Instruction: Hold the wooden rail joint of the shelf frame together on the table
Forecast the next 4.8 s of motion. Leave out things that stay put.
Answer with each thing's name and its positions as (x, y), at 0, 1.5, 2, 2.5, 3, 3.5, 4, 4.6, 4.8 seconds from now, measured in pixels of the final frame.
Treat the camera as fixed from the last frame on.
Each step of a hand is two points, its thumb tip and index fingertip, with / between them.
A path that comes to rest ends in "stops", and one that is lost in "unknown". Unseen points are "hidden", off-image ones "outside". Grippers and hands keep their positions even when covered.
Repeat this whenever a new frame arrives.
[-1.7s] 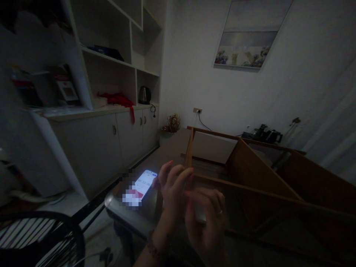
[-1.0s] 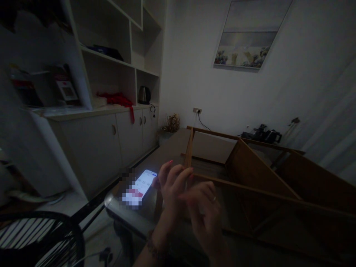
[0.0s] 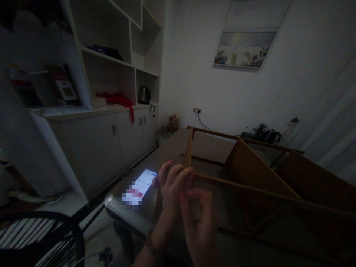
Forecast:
right hand: (185, 197)/(185, 196) (181, 195)/(178, 198) (194, 202)/(187, 194) (186, 191)/(183, 198) (179, 197)/(181, 195) (186, 198)/(177, 186) (176, 196)/(177, 196) (189, 191)/(182, 183) (193, 196)/(188, 184)

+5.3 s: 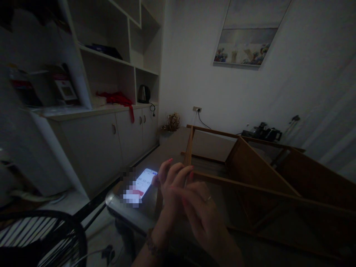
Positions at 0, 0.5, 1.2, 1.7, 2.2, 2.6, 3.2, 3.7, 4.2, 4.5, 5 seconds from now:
right hand: (183, 202)/(172, 190) (177, 197)/(178, 198) (192, 196)/(183, 185) (187, 202)/(173, 190) (182, 197)/(179, 194) (190, 189)/(181, 179) (186, 200)/(175, 189) (179, 191)/(178, 192) (192, 195)/(179, 188) (187, 198)/(176, 187) (177, 195)/(178, 196)

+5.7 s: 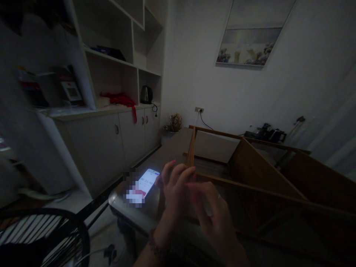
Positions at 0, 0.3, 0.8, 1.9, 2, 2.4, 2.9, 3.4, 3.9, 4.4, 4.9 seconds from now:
right hand: (193, 196)/(186, 189) (191, 198)/(179, 189) (192, 200)/(182, 195) (185, 191)/(180, 189) (190, 190)/(180, 179) (191, 201)/(184, 188) (197, 201)/(185, 187) (182, 196)/(182, 198) (181, 194)/(182, 196) (180, 193)/(191, 186) (186, 196)/(190, 189)

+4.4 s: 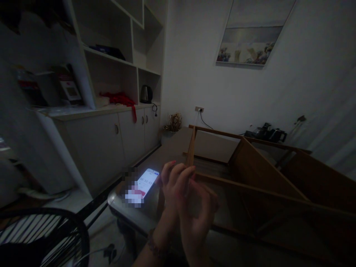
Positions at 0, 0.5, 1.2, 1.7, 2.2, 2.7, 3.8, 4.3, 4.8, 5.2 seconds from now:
right hand: (180, 193)/(190, 186) (185, 197)/(190, 190) (185, 197)/(190, 188) (186, 190)/(188, 201) (190, 191)/(187, 203) (190, 190)/(188, 200) (194, 193)/(191, 190) (187, 188)/(186, 190) (187, 192)/(181, 182) (183, 200)/(181, 199)

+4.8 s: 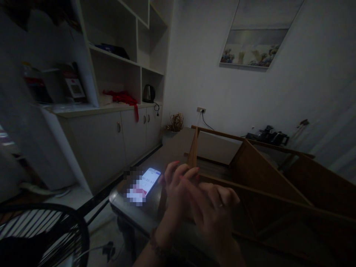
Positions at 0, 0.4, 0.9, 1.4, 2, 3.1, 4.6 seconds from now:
right hand: (191, 193)/(184, 182) (187, 201)/(184, 200) (196, 198)/(193, 194) (193, 190)/(186, 191) (190, 193)/(182, 180) (200, 198)/(193, 192) (190, 198)/(188, 201)

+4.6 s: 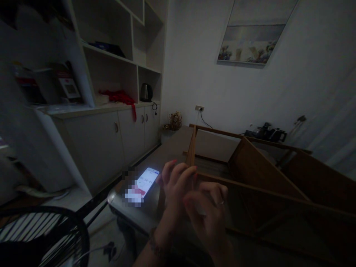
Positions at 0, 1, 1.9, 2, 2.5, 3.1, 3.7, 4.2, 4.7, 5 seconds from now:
right hand: (188, 197)/(187, 200) (195, 196)/(187, 192) (185, 197)/(180, 189) (185, 198)/(177, 189) (185, 195)/(181, 189) (196, 200)/(189, 194) (195, 199)/(189, 197) (192, 203)/(180, 193) (189, 207)/(181, 202) (181, 196)/(184, 202)

